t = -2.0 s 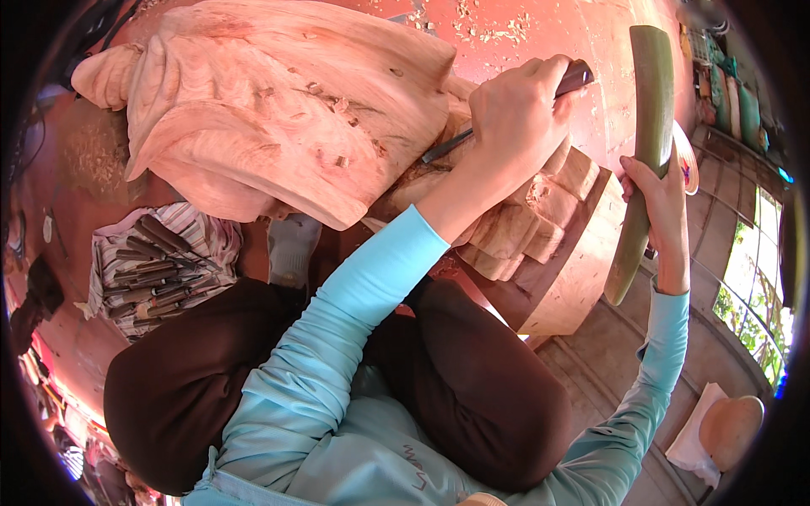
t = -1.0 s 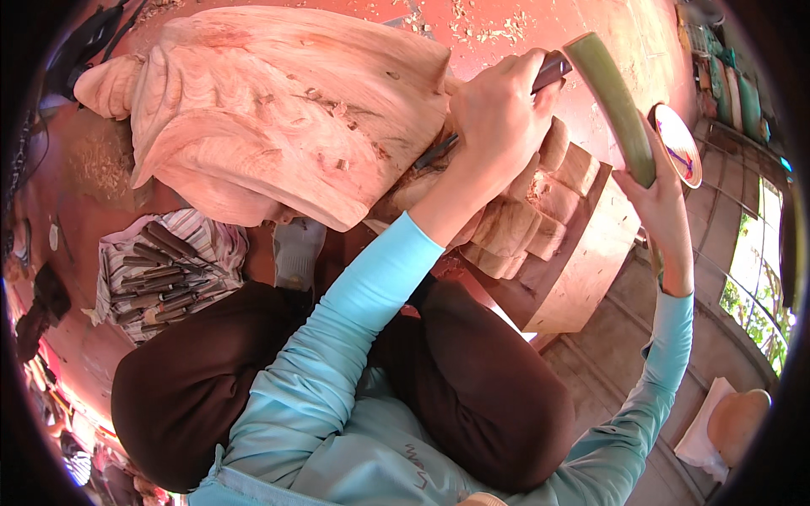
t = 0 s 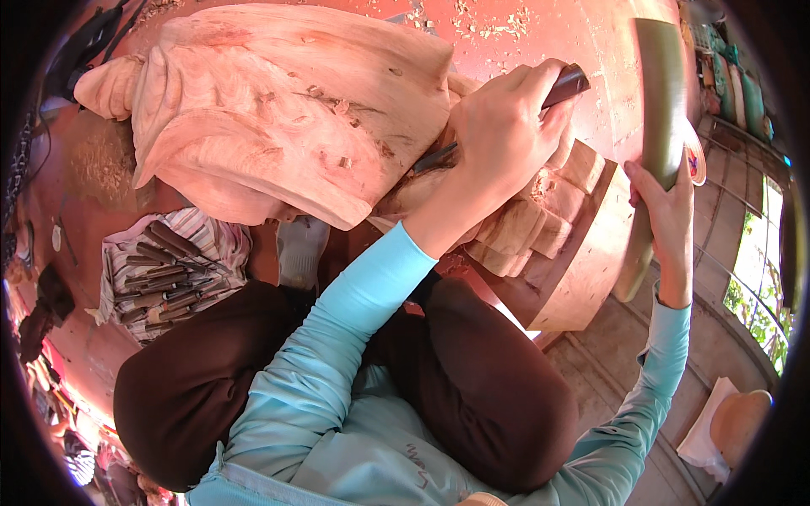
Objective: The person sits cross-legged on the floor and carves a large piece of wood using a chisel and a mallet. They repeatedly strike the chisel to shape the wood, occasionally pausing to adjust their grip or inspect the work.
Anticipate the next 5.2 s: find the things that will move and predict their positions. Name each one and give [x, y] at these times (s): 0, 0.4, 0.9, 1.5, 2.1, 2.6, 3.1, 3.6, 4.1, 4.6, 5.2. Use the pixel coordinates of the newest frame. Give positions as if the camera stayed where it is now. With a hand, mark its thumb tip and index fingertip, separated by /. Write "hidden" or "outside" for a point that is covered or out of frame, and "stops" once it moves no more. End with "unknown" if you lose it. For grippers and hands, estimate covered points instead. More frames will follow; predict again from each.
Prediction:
chisel with dark wooden handle: [501, 123] [496, 125] [489, 129] [551, 233] [434, 192] [446, 159] [448, 147] [450, 137] [467, 157] hidden hidden
long green club mallet: [659, 158] [642, 166] [648, 169] [624, 228] [590, 235] [619, 249] [618, 270] [632, 226] [615, 221] [628, 238] [617, 241]
left hand: [563, 100]/[559, 74] [554, 103]/[553, 75] [555, 106]/[548, 75] [598, 248]/[606, 178] [480, 128]/[435, 174] [480, 79]/[441, 139] [490, 135]/[477, 121] [509, 100]/[505, 92] [501, 107]/[506, 121] [500, 124]/[500, 85] [439, 114]/[419, 77]
right hand: [628, 167]/[646, 124] [625, 175]/[647, 122] [619, 191]/[638, 133] [598, 240]/[624, 206] [572, 244]/[602, 205] [598, 273]/[656, 227] [596, 297]/[676, 250] [629, 230]/[670, 202] [610, 235]/[665, 211] [625, 239]/[670, 211] [612, 262]/[671, 230]

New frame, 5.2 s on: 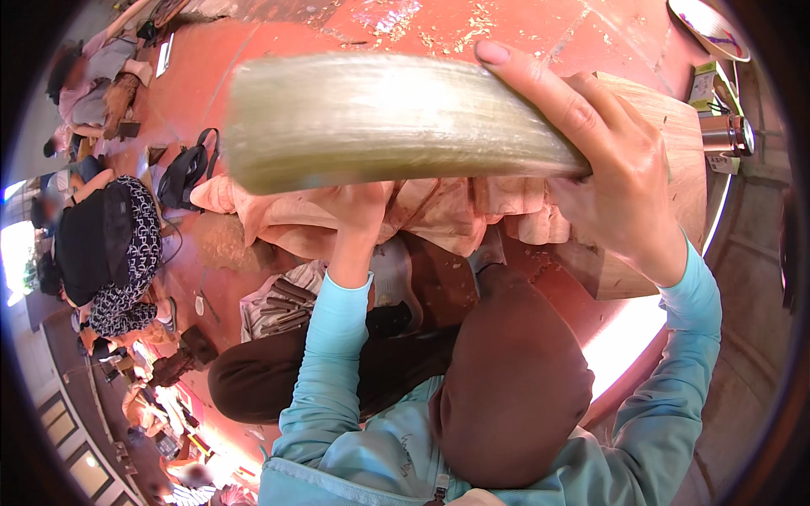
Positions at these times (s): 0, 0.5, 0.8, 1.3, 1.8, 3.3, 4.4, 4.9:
chisel with dark wooden handle: hidden hidden [301, 155] [414, 78] [414, 86] [420, 102] [423, 105] [413, 97]
long green club mallet: [487, 126] [469, 121] [562, 113] [621, 107] [592, 47] [591, 44] [585, 58] [596, 51]
left hand: [342, 139]/[330, 126] [377, 135]/[354, 122] [294, 104]/[305, 112] [432, 20]/[435, 23] [442, 26]/[444, 45] [447, 37]/[448, 56] [456, 44]/[450, 64] [443, 30]/[441, 53]
right hand: [561, 156]/[502, 67] [554, 134]/[466, 74] [572, 141]/[545, 64] [608, 122]/[609, 93] [559, 51]/[550, 3] [560, 49]/[547, 2] [573, 64]/[557, 13] [567, 58]/[568, 11]

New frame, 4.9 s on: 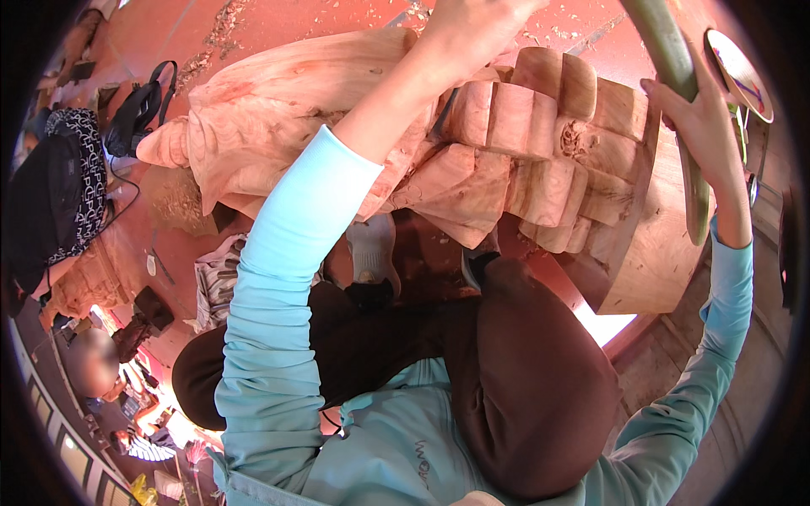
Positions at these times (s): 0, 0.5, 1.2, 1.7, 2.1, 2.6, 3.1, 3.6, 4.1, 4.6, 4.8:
chisel with dark wooden handle: [468, 57] [466, 62] [473, 71] [474, 77] [401, 58] [369, 216] hidden hidden hidden hidden hidden
long green club mallet: [681, 89] [676, 83] [656, 79] [658, 83] [670, 136] [618, 235] [537, 313] [590, 223] [599, 233] [596, 226] [589, 264]
left hand: outside/[527, 16] outside/[524, 15] [545, 6]/[531, 28] [551, 26]/[538, 45] outside [413, 173]/[387, 168] [425, 182]/[400, 168] [439, 159]/[416, 131] [436, 160]/[414, 124] [433, 153]/[414, 98] [431, 164]/[411, 108]
right hand: [651, 80]/[664, 33] [645, 80]/[654, 31] [643, 84]/[646, 29] [645, 101]/[646, 44] [649, 155]/[670, 88] [610, 275]/[671, 195] [616, 270]/[670, 223] [616, 248]/[645, 199] [637, 237]/[666, 197] [626, 240]/[672, 198] [619, 251]/[699, 230]

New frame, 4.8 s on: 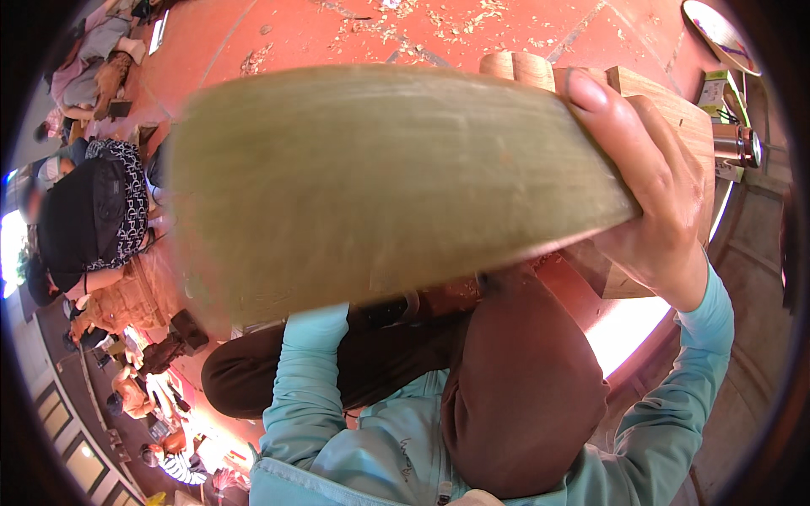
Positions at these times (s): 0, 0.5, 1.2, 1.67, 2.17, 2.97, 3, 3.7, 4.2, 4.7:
chisel with dark wooden handle: hidden [351, 170] [369, 220] [363, 228] [381, 237] [462, 68] [461, 61] [452, 64] stops
long green club mallet: [487, 175] [542, 157] [653, 163] [654, 166] [653, 167] [652, 113] [644, 81] outside outside outside
left hand: [407, 162]/[386, 121] [419, 179]/[404, 167] [406, 234]/[411, 203] [405, 233]/[403, 213] [454, 280]/[443, 245] outside/[466, 5] outside/[465, 2] [461, 6]/[436, 6] [460, 10]/[429, 6] [479, 13]/[446, 6]
right hand: [552, 181]/[530, 86] [602, 173]/[562, 106] [635, 181]/[645, 139] [634, 173]/[636, 144] [633, 170]/[634, 143] [621, 105]/[628, 68] [616, 87]/[622, 49] [569, 19]/outside [567, 19]/outside [562, 22]/[568, 1]

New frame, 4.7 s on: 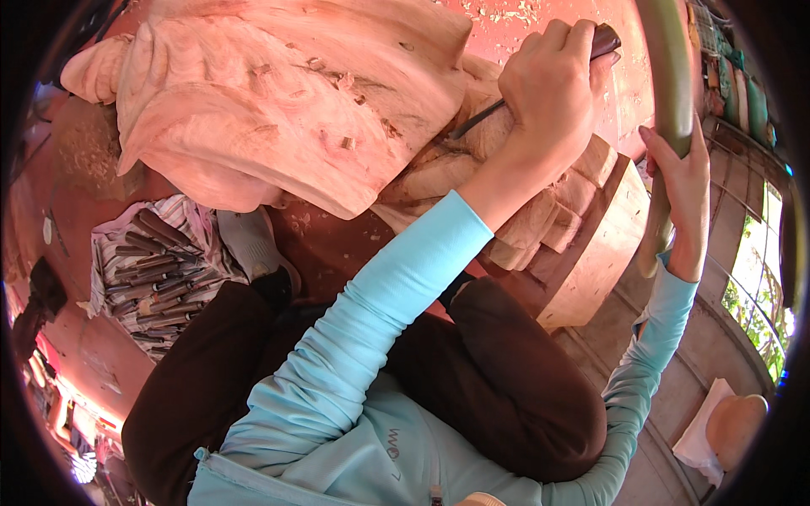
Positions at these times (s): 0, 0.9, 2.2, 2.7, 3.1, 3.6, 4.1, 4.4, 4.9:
chisel with dark wooden handle: [533, 85] [530, 91] [537, 103] [566, 154] [542, 118] [539, 120] [533, 121] [531, 122] [525, 132]
long green club mallet: [673, 126] [660, 127] [663, 162] [661, 166] [659, 166] [657, 181] [666, 185] [661, 184] [654, 190]
left hand: [604, 68]/[592, 41] [593, 67]/[579, 38] [604, 78]/[592, 51] [653, 142]/[646, 110] [625, 114]/[617, 87] [611, 115]/[605, 85] [608, 111]/[597, 81] [604, 114]/[597, 85] [604, 126]/[593, 96]
right hand: [648, 130]/[658, 115] [641, 134]/[661, 93] [636, 154]/[659, 119] [634, 166]/[658, 126] [631, 168]/[656, 139] [632, 182]/[656, 148] [634, 182]/[647, 164] [630, 184]/[649, 159] [624, 194]/[650, 157]

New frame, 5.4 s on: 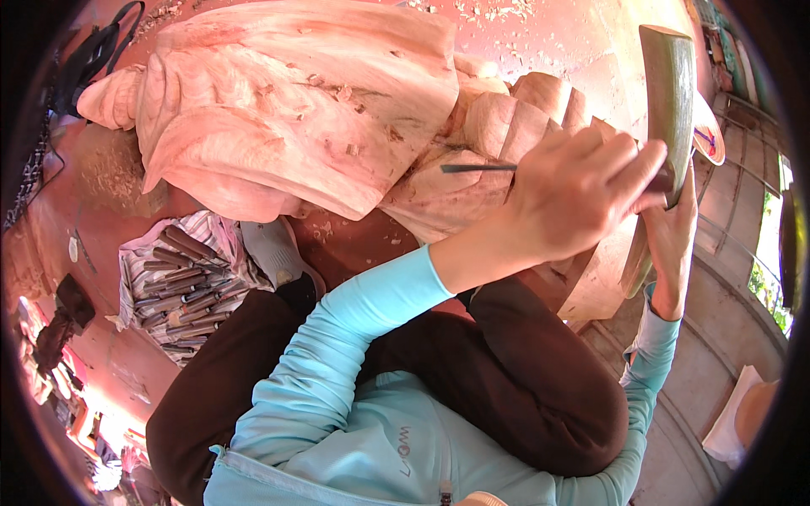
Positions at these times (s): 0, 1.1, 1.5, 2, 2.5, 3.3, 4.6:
chisel with dark wooden handle: [557, 171] [527, 117] [524, 116] [518, 118] [514, 125] [527, 104] [523, 104]
long green club mallet: [671, 154] [664, 164] [650, 165] [657, 163] [653, 160] [659, 159] [676, 154]
left hand: [647, 184]/[650, 133] [609, 106]/[595, 74] [599, 103]/[586, 72] [597, 103]/[583, 73] [602, 115]/[581, 82] [617, 89]/[595, 63] [604, 86]/[582, 58]
right hand: [639, 175]/[665, 138] [635, 170]/[659, 134] [626, 171]/[646, 130] [627, 172]/[646, 133] [624, 173]/[646, 132] [626, 169]/[646, 146] [643, 159]/[666, 123]

